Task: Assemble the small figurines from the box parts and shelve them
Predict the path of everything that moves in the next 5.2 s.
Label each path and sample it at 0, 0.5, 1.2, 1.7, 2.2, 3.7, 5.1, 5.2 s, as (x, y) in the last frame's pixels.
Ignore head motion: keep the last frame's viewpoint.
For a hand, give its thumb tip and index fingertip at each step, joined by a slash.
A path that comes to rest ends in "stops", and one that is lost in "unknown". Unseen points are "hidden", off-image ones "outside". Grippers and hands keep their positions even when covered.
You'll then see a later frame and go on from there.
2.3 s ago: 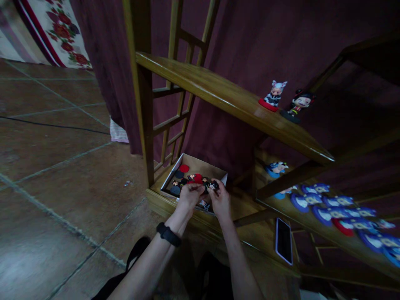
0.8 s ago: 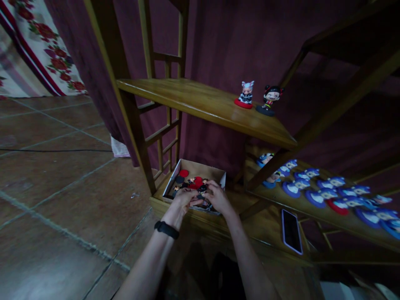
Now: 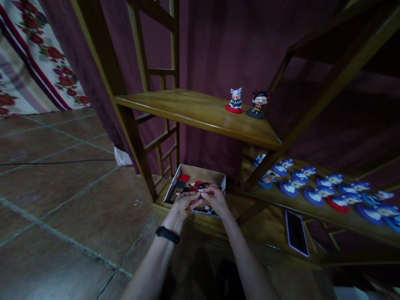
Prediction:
left hand: (201, 194)/(200, 192) (200, 195)/(199, 194) (202, 193)/(201, 188) (202, 190)/(203, 182) (202, 188)/(203, 183) (202, 193)/(201, 190) (201, 193)/(198, 188) (200, 192)/(197, 188)
right hand: (203, 193)/(203, 194) (206, 191)/(203, 189) (206, 192)/(206, 186) (209, 191)/(207, 189) (207, 189)/(207, 187) (207, 189)/(206, 187) (210, 188)/(210, 179) (210, 188)/(209, 183)

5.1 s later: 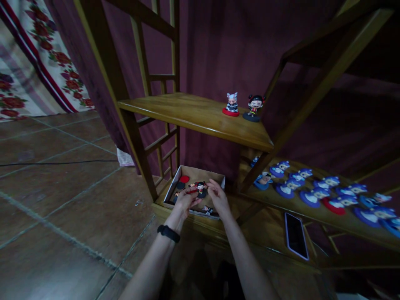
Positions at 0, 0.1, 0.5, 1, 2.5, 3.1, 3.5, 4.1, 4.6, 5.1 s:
left hand: (200, 193)/(197, 189) (199, 193)/(196, 189) (199, 193)/(198, 190) (200, 194)/(197, 191) (200, 190)/(198, 185) (203, 191)/(201, 185) (206, 194)/(204, 186) (207, 198)/(207, 187) (207, 197)/(207, 190) (204, 193)/(203, 186)
right hand: (208, 189)/(208, 180) (208, 189)/(207, 184) (203, 192)/(202, 187) (201, 195)/(201, 187) (205, 191)/(204, 184) (208, 190)/(206, 186) (208, 190)/(208, 187) (205, 191)/(206, 190) (205, 192)/(206, 191) (206, 190)/(207, 187)

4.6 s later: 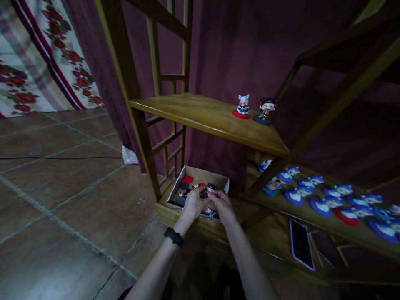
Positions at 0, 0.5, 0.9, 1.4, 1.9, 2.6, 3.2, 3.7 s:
left hand: (211, 199)/(211, 191) (209, 195)/(207, 188) (208, 195)/(207, 188) (211, 195)/(208, 186) (210, 197)/(206, 184) (211, 196)/(209, 188) (209, 198)/(207, 187) (209, 198)/(206, 183)

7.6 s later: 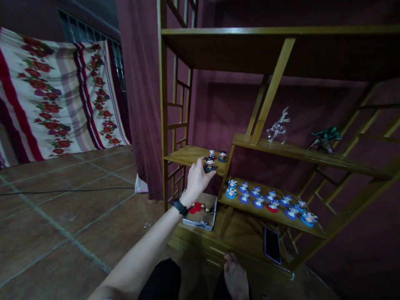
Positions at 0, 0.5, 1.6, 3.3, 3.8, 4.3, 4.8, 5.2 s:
black-haired figurine with dark base: (209, 164) (219, 162) stops
left hand: (215, 172)/(207, 159) (223, 168)/(215, 158) (220, 167)/(217, 161) (201, 220)/(213, 216) (196, 230)/(199, 231) (191, 206)/(191, 208) (174, 198)/(174, 195) (173, 198)/(173, 194)
right hand: (228, 263)/(224, 259) (232, 264)/(226, 260) (234, 264)/(228, 262) (231, 270)/(225, 265) (219, 245)/(213, 243) (211, 209)/(207, 207) (186, 208)/(183, 205) (193, 213)/(190, 211)

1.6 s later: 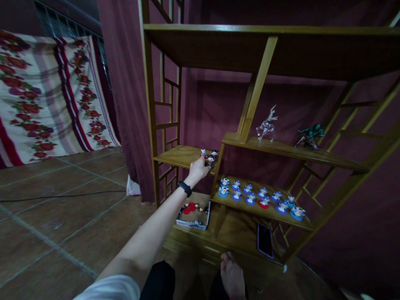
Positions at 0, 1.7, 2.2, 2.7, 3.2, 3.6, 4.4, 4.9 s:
dark gray round base: hidden hidden (176, 215) (176, 215) (176, 215) (176, 215) (184, 214) (180, 202)
left hand: (211, 167)/(208, 160) (193, 221)/(205, 216) (189, 231)/(192, 232) (183, 207)/(184, 209) (166, 199)/(166, 196) (165, 200)/(165, 196) (173, 202)/(174, 199) (180, 204)/(180, 200)
right hand: (227, 262)/(221, 261) (223, 269)/(218, 264) (212, 244)/(206, 243) (205, 209)/(201, 207) (180, 210)/(176, 206) (186, 214)/(183, 213) (185, 212)/(185, 212) (198, 204)/(196, 203)

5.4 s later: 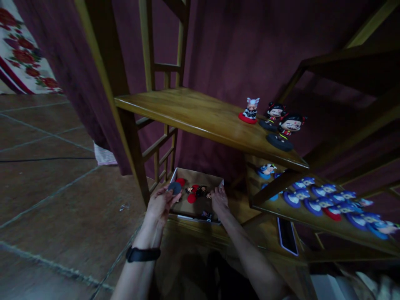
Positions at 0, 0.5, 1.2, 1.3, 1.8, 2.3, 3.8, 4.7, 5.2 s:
black-haired figurine: (209, 196) (204, 194) (207, 204) (207, 203) (205, 201) (205, 200) (207, 200) (205, 203) (205, 205)
dark gray round base: (175, 188) (184, 194) (190, 195) (191, 195) (194, 200) (195, 202) (197, 204) (196, 209) (197, 211)
left hand: (173, 192)/(173, 185) (184, 196)/(183, 189) (189, 196)/(189, 192) (190, 196)/(189, 192) (195, 196)/(194, 198) (197, 197)/(196, 199) (201, 201)/(200, 202) (199, 204)/(196, 206) (201, 203)/(197, 207)
right hand: (214, 197)/(209, 194) (209, 199)/(208, 193) (209, 199)/(207, 198) (209, 199)/(207, 199) (207, 198)/(204, 200) (203, 201)/(203, 196) (204, 202)/(205, 197) (203, 206)/(202, 201) (203, 208)/(200, 201)

